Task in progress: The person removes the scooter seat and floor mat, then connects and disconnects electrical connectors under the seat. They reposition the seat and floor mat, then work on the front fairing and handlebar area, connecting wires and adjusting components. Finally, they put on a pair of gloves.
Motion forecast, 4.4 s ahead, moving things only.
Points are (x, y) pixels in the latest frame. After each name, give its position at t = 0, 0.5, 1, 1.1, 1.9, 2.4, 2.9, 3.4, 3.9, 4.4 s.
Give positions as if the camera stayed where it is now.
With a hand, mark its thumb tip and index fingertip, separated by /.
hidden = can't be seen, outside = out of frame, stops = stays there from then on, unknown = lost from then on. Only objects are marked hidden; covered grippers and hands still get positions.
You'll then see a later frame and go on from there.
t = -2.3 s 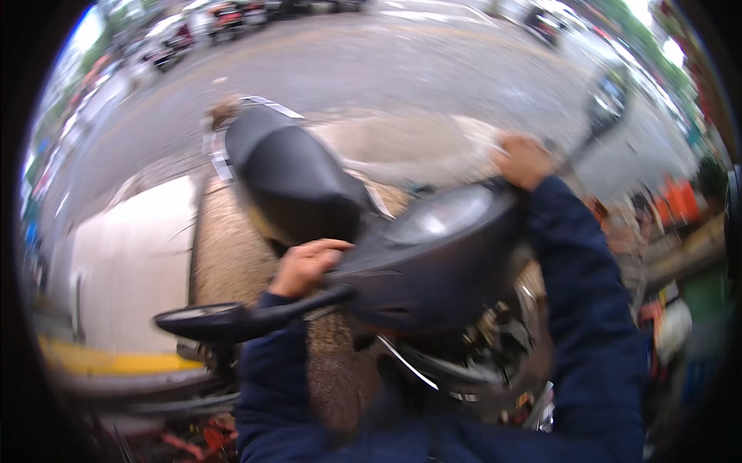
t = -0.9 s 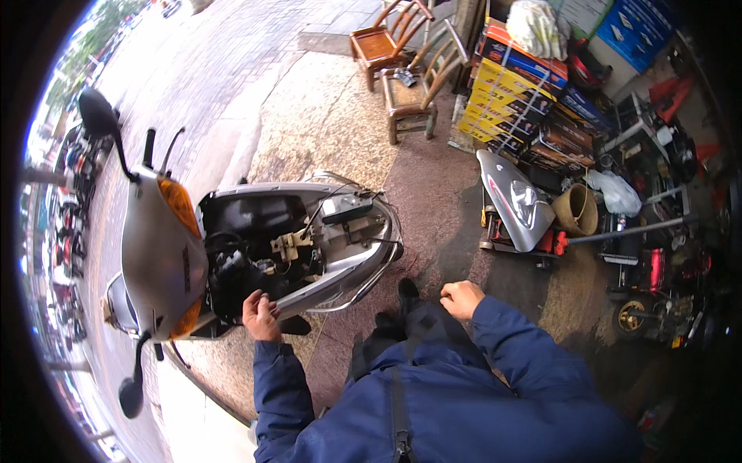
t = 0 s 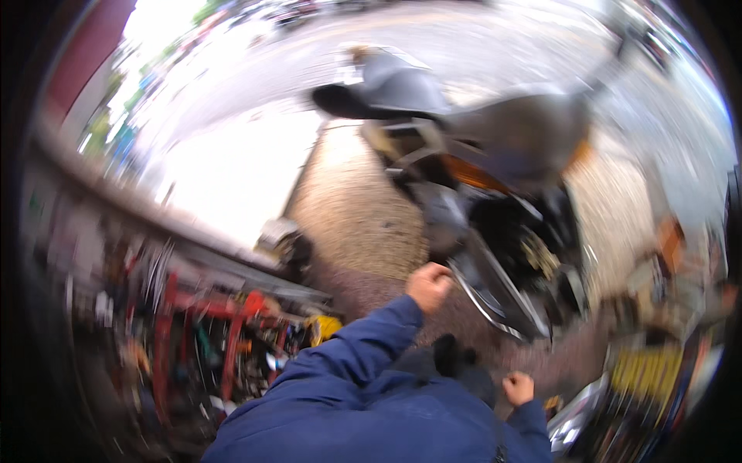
gray striped knit work glove: hidden hidden hidden hidden (134, 365) (390, 401) (489, 402) (524, 392) (537, 402) (512, 377)
left hand: (446, 278)/(449, 274) (366, 342)/(370, 345) (158, 349)/(159, 349) (140, 344)/(139, 346) (133, 372)/(134, 370) (375, 420)/(377, 417) (477, 425)/(479, 412) (498, 405)/(504, 399) (513, 401)/(526, 397) (491, 380)/(495, 374)
right hand: (504, 380)/(507, 380) (446, 310)/(447, 307) (442, 304)/(447, 305) (447, 320)/(452, 319) (435, 356)/(439, 357) (395, 379)/(384, 380) (508, 391)/(499, 387) (565, 378)/(555, 385) (548, 393)/(538, 387) (524, 368)/(514, 364)

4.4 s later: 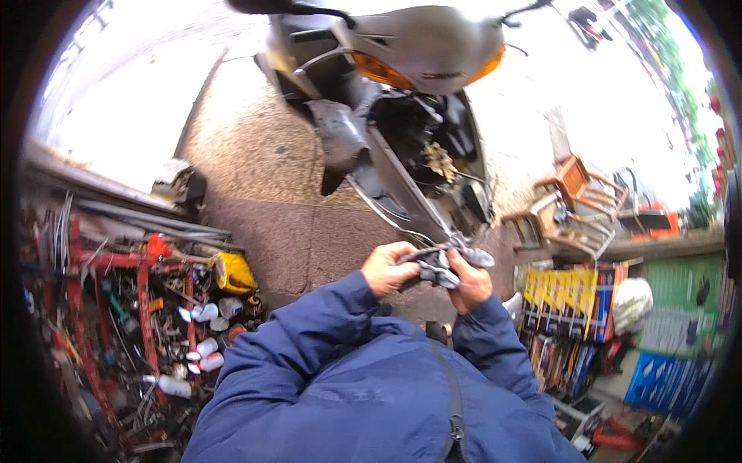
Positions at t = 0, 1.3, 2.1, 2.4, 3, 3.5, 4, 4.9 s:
gray striped knit work glove: (441, 264) (454, 287) (453, 307) (435, 280) (437, 273) (430, 282) (435, 278) (441, 282)
left hand: (419, 269)/(422, 263) (428, 309)/(448, 303) (419, 289)/(422, 284) (426, 279)/(422, 276) (412, 260)/(409, 256) (412, 271)/(409, 265) (401, 272)/(397, 264) (434, 281)/(426, 275)
right hand: (451, 253)/(439, 251) (469, 279)/(463, 269) (490, 275)/(491, 280) (480, 290)/(492, 273) (454, 311)/(461, 308) (451, 278)/(447, 285) (497, 283)/(490, 288) (453, 305)/(456, 291)

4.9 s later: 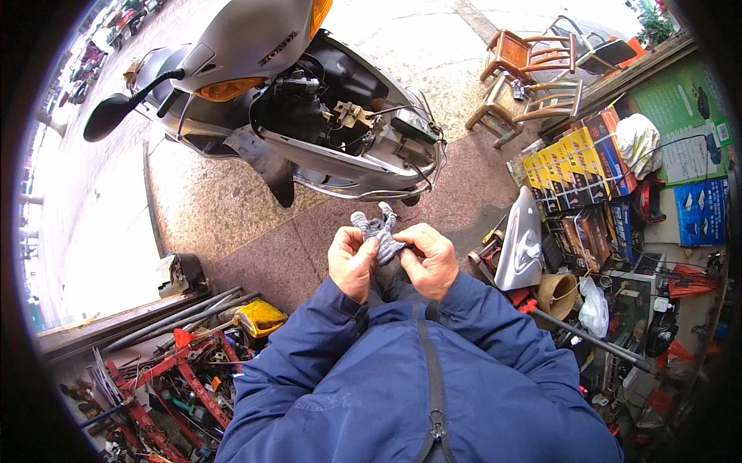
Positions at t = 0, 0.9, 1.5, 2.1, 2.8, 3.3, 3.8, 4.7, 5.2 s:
gray striped knit work glove: (380, 235) (399, 227) (388, 216) (427, 252) (395, 212) (414, 195) (415, 200) (424, 206) (417, 206)
left hand: (374, 238)/(365, 236) (391, 246)/(392, 243) (390, 234)/(390, 234) (432, 272)/(425, 269) (405, 238)/(404, 239) (413, 241)/(407, 240) (440, 246)/(432, 246) (385, 170)/(383, 165) (357, 158)/(356, 162)
right hand: (406, 252)/(398, 237) (403, 250)/(410, 227) (409, 247)/(404, 237) (449, 180)/(447, 158) (399, 216)/(391, 213) (430, 185)/(418, 177) (373, 190)/(392, 179) (409, 174)/(385, 171) (424, 181)/(398, 177)

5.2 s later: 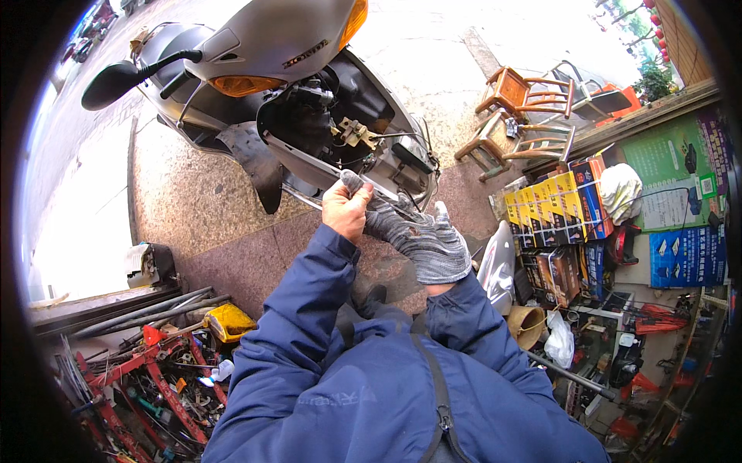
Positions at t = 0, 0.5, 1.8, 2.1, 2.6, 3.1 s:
gray striped knit work glove: (424, 241) (434, 237) (409, 255) (402, 266) (439, 253) (456, 238)
left hand: (371, 185)/(370, 189) (374, 195)/(370, 193) (364, 212)/(366, 205) (377, 209)/(380, 210) (365, 212)/(397, 210) (455, 290)/(445, 257)
right hand: (434, 218)/(409, 210) (476, 198)/(409, 184) (373, 273)/(388, 217) (366, 289)/(373, 238) (470, 218)/(424, 211) (502, 217)/(459, 191)

